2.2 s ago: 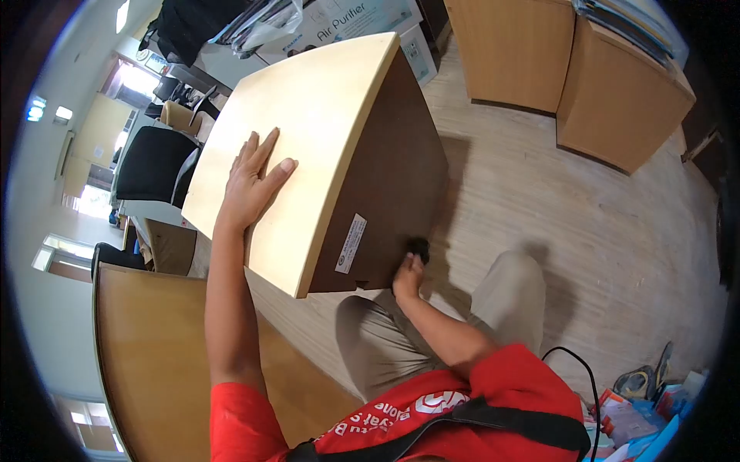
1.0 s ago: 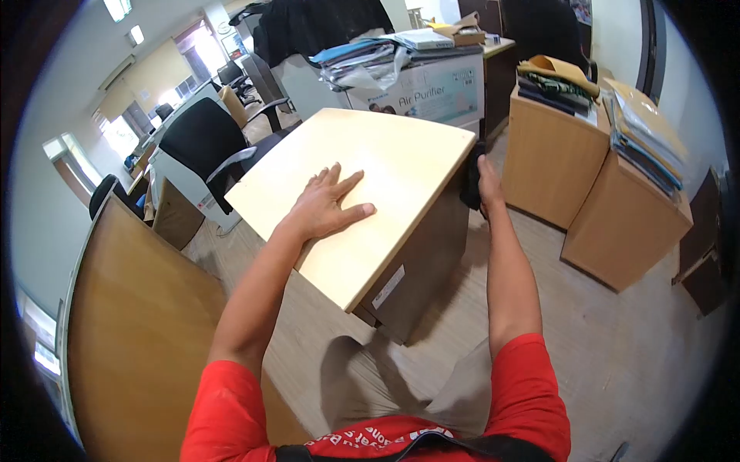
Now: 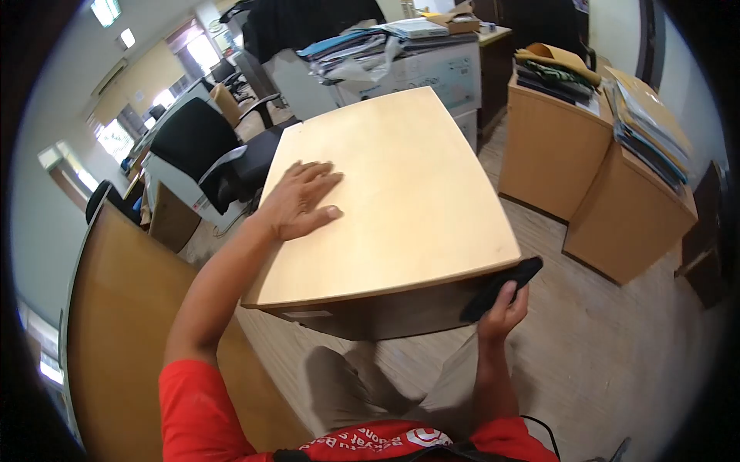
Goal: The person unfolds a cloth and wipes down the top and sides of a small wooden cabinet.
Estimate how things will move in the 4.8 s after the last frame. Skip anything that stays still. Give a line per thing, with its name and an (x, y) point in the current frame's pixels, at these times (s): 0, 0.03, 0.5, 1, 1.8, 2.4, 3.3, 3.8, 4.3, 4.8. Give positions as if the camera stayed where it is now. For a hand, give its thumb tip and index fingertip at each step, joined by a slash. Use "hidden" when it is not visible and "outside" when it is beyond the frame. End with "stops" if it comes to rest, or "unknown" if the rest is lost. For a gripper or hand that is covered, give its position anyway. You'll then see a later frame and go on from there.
small wooden cabinet: (387, 219) (388, 220) (402, 238) (399, 236) (370, 251) (358, 264) stops
black cloth: (502, 286) (501, 295) (401, 360) (557, 271) (465, 349) (483, 238) (489, 204) (487, 218) (461, 300) (464, 289)
left hand: (335, 215)/(337, 174) (333, 213)/(336, 174) (334, 179)/(333, 162) (366, 191)/(354, 160) (365, 182)/(352, 163) (383, 228)/(373, 182) (387, 215)/(372, 175) (388, 207)/(375, 170) (387, 203)/(375, 168) (390, 198)/(377, 164)
right hand: (515, 280)/(506, 270) (510, 291)/(505, 278) (387, 381)/(395, 362) (584, 272)/(571, 263) (498, 339)/(490, 316) (461, 261)/(476, 226) (477, 218)/(472, 206) (478, 238)/(482, 220) (459, 295)/(455, 299) (462, 287)/(458, 288)

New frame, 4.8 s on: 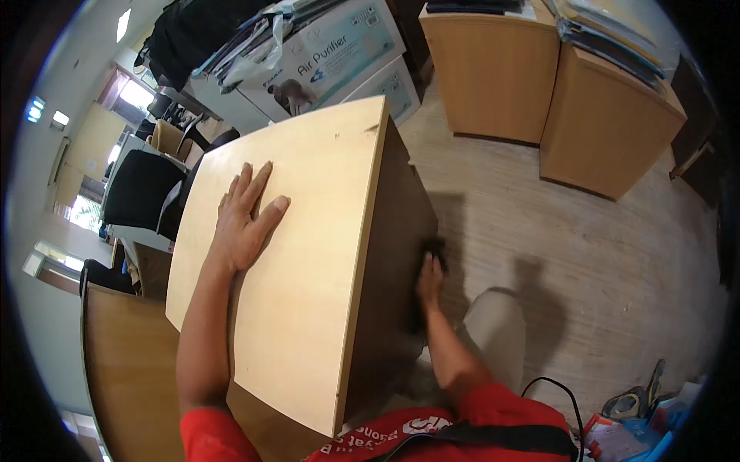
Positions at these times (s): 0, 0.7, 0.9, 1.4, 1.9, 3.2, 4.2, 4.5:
black cloth: (431, 253) (424, 171) (438, 262) (424, 210) (425, 194) (428, 228) (392, 256) (415, 243)
right hand: (427, 253)/(425, 253) (421, 187)/(424, 180) (438, 256)/(440, 255) (433, 189)/(428, 192) (415, 217)/(430, 195) (428, 237)/(424, 234) (392, 291)/(397, 266) (410, 243)/(411, 238)

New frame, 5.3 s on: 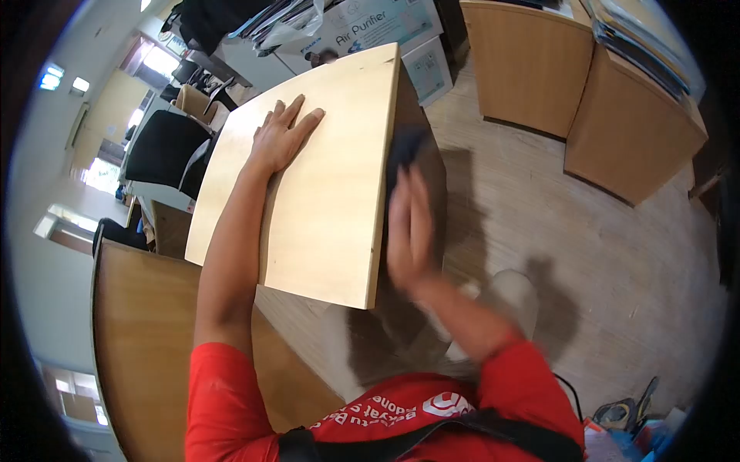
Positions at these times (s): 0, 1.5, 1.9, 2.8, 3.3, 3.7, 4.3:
black cloth: (405, 152) (402, 55) (392, 219) (436, 247) (402, 89) (446, 194) (439, 151)
right hand: (398, 198)/(396, 171) (400, 61)/(396, 57) (380, 282)/(380, 243) (438, 260)/(436, 260) (405, 97)/(405, 85) (438, 181)/(439, 177) (440, 148)/(439, 147)

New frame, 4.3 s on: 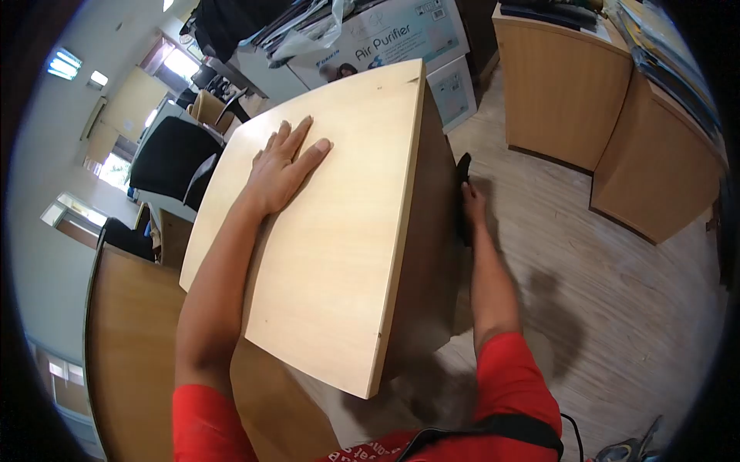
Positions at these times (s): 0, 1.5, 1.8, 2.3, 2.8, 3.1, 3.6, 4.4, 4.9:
black cloth: (462, 185) (429, 239) (439, 203) (422, 237) (370, 316) (415, 112) (447, 307) (417, 237) (444, 296)
right hand: (465, 182)/(463, 179) (424, 281)/(433, 239) (443, 235)/(446, 219) (423, 280)/(419, 244) (384, 372)/(362, 330) (427, 104)/(416, 91) (456, 222)/(457, 215) (414, 276)/(420, 237) (442, 316)/(446, 297)

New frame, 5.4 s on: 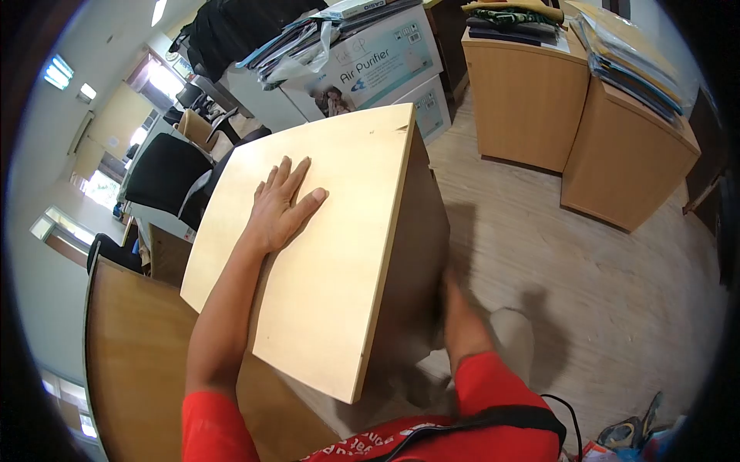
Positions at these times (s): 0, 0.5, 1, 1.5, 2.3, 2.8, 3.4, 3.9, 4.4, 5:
small wooden cabinet: (330, 248) (330, 248) (330, 248) (330, 248) (330, 248) (359, 208) (366, 213) (383, 223) stops
black cloth: (442, 251) (450, 230) (403, 291) (331, 330) (505, 96) (385, 127) (349, 174) (354, 149) (425, 149) (234, 274)
left hand: (322, 194)/(303, 161) (323, 187)/(303, 156) (321, 173)/(304, 152) (222, 200)/(202, 189) (232, 310)/(210, 271) (263, 332)/(245, 279) (232, 189)/(233, 191) (237, 219)/(237, 217) (225, 210)/(240, 213) (185, 236)/(211, 215)
right hand: (447, 253)/(443, 258) (441, 225)/(448, 226) (400, 339)/(408, 293) (366, 369)/(327, 350) (549, 23)/outside (386, 127)/(389, 91) (380, 196)/(374, 179) (360, 152)/(360, 149) (436, 160)/(429, 145) (249, 285)/(237, 269)

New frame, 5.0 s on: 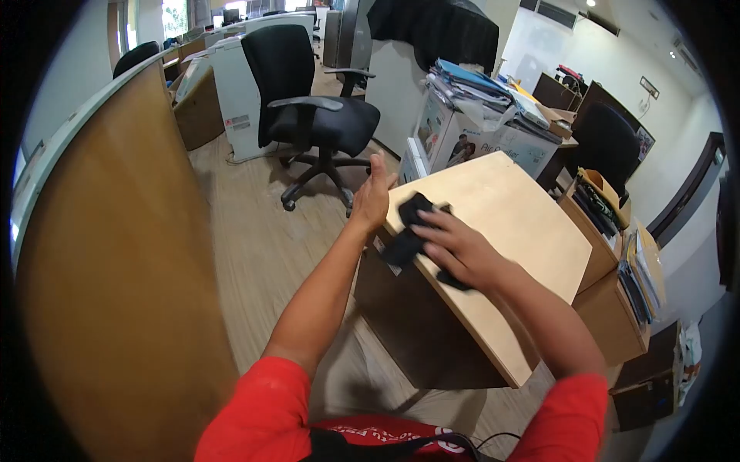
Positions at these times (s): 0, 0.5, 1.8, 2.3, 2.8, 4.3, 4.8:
black cloth: (414, 231) (525, 214) (539, 269) (554, 257) (537, 275) (493, 165) (565, 238)
left hand: (378, 156)/(375, 155) (385, 147)/(380, 147) (428, 195)/(407, 188) (428, 201)/(407, 188) (427, 208)/(402, 198) (421, 215)/(400, 207) (425, 212)/(402, 208)
right hand: (431, 252)/(419, 230) (529, 213)/(524, 201) (544, 281)/(545, 257) (555, 270)/(551, 258) (539, 294)/(534, 278) (496, 162)/(496, 156) (566, 221)/(571, 223)

